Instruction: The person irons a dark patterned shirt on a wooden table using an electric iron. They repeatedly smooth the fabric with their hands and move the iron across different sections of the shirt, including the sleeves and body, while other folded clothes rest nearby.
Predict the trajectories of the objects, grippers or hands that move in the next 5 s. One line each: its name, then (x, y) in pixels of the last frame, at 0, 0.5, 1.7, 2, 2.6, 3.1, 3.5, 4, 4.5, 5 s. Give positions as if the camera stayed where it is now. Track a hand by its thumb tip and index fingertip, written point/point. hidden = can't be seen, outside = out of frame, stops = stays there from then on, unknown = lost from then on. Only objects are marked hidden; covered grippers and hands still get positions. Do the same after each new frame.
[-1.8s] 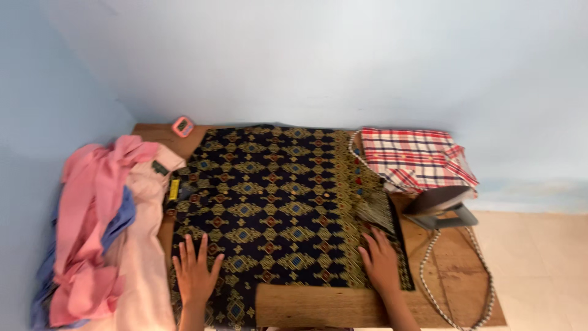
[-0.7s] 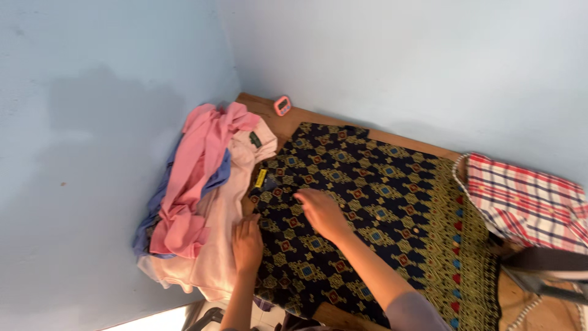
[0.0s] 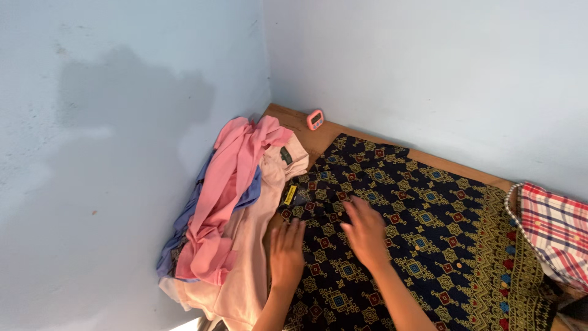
electric iron: (575, 311) (575, 311) (575, 311) outside (505, 310) (372, 265) (329, 258) (327, 247) (324, 236) (332, 238)
left hand: (293, 242)/(300, 222) (319, 222)/(320, 202) (409, 296)/(406, 267) outside (402, 307)/(401, 283) (289, 271)/(282, 262) (283, 267)/(278, 259) (283, 266)/(278, 258) (282, 271)/(281, 258) (282, 268)/(281, 254)
right hand: (342, 224)/(347, 203) (441, 253)/(452, 236) outside outside outside/(559, 322) (383, 280)/(393, 260) (316, 270)/(330, 259) (310, 254)/(324, 245) (306, 238)/(322, 232) (315, 235)/(330, 229)

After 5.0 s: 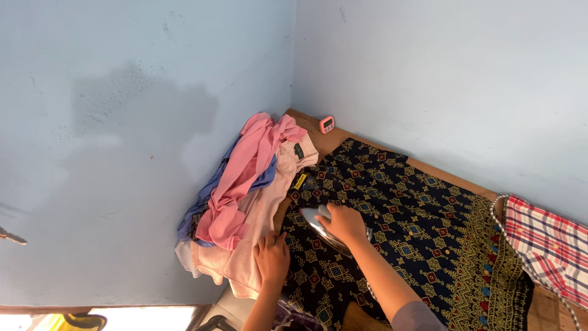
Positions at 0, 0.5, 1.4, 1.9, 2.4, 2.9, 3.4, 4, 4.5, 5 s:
electric iron: (331, 228) (333, 228) (343, 222) (354, 233) (343, 237) (333, 244) (377, 257) (395, 282) (396, 314) outside
left hand: (284, 243)/(284, 230) (287, 214)/(294, 196) (309, 210)/(315, 196) (309, 211)/(315, 197) (294, 216)/(297, 202) (294, 217)/(301, 203) (315, 226)/(318, 210) (336, 241)/(341, 225) (349, 253)/(354, 235) (355, 261)/(360, 243)
right hand: (316, 216)/(330, 214) (320, 216)/(333, 212) (334, 205)/(348, 211) (348, 213)/(360, 219) (330, 224)/(342, 226) (320, 235)/(333, 232) (370, 241)/(382, 246) (387, 269)/(400, 271) (381, 311)/(391, 301) outside

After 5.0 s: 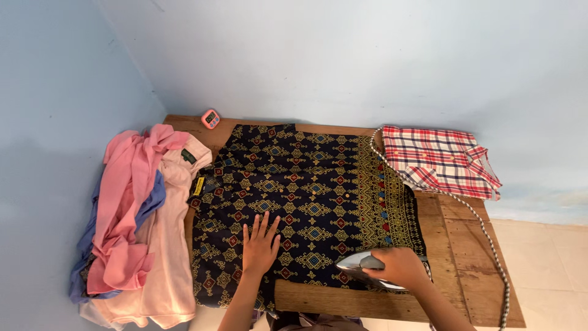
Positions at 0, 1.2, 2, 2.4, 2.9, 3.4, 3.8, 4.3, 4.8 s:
electric iron: (377, 269) (326, 262) (316, 229) (393, 241) (396, 238) (404, 238) (412, 237) (424, 237) (381, 253)
left hand: (278, 235)/(277, 217) (281, 239)/(279, 219) (291, 246)/(272, 216) (290, 246)/(271, 216) (341, 234)/(330, 209) stops
right hand: (363, 271)/(371, 259) (310, 260)/(323, 253) (305, 213)/(316, 216) (390, 222)/(404, 234) (395, 221)/(411, 214) (403, 221)/(418, 210) (409, 218)/(426, 208) (423, 216)/(437, 209) (380, 239)/(385, 231)

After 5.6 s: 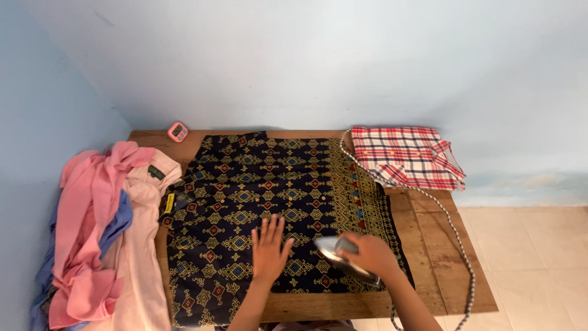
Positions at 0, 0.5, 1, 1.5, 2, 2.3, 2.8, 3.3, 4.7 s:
electric iron: (347, 258) (326, 259) (312, 264) (314, 272) (308, 274) (278, 271) (275, 268) (264, 239) (230, 230)
left hand: (292, 238)/(280, 217) (254, 244)/(240, 226) (252, 300)/(243, 295) (247, 301)/(244, 297) (247, 293)/(242, 293) (250, 286)/(243, 292) (211, 253)/(205, 244) (193, 248)/(177, 233) (172, 265)/(166, 241)
right hand: (341, 249)/(342, 238) (318, 259)/(313, 246) (304, 269)/(297, 258) (307, 275)/(301, 264) (298, 277)/(292, 266) (270, 272)/(266, 262) (266, 269)/(261, 258) (254, 234)/(256, 222) (216, 219)/(227, 207)

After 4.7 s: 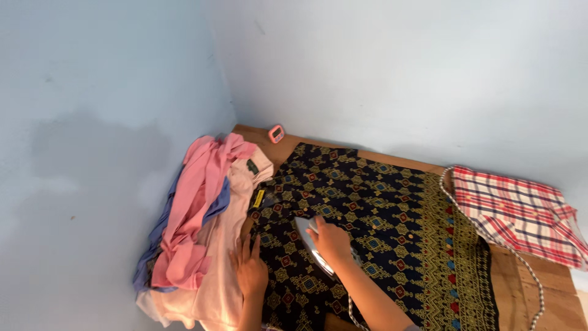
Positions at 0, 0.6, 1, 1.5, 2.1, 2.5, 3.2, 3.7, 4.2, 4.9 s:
electric iron: (318, 245) (383, 289) (407, 281) (412, 315) outside (463, 322) (465, 316) (460, 309) (451, 312) (408, 286)
left hand: (256, 260)/(257, 236) (293, 255)/(289, 235) (332, 265)/(325, 243) (334, 265)/(328, 242) (362, 277)/(364, 256) (396, 291)/(390, 267) (398, 296)/(394, 271) (398, 296)/(395, 272) (396, 297)/(393, 272) (311, 249)/(308, 233)
right hand: (308, 230)/(318, 220) (375, 285)/(373, 271) (403, 268)/(409, 263) (402, 306)/(401, 290) outside/(431, 323) (448, 310)/(448, 294) (453, 299)/(462, 286) (450, 291)/(459, 283) (441, 296)/(447, 285) (398, 270)/(405, 260)

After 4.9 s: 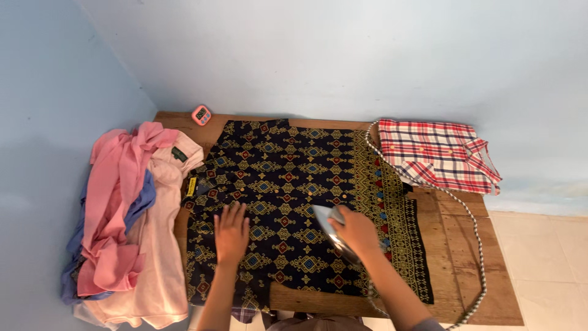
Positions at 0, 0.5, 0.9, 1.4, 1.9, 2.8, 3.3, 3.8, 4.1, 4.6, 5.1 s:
electric iron: (339, 232) (323, 226) (280, 221) (244, 220) (234, 223) (242, 220) (263, 220) (284, 234) (333, 230) (333, 255) (403, 249)
left hand: (247, 218)/(243, 203) (216, 213)/(206, 195) (199, 211)/(196, 198) (187, 213)/(190, 199) (186, 215)/(190, 199) (186, 213)/(190, 199) (186, 215)/(190, 200) (250, 218)/(251, 202) (253, 221)/(249, 203) (304, 226)/(304, 207) (312, 232)/(314, 213)
right hand: (327, 220)/(335, 209) (316, 214)/(326, 205) (273, 210)/(282, 201) (231, 209)/(241, 197) (220, 216)/(225, 203) (229, 213)/(239, 202) (257, 206)/(271, 197) (279, 222)/(288, 215) (333, 218)/(345, 214) (328, 248)/(332, 236) (395, 229)/(409, 221)

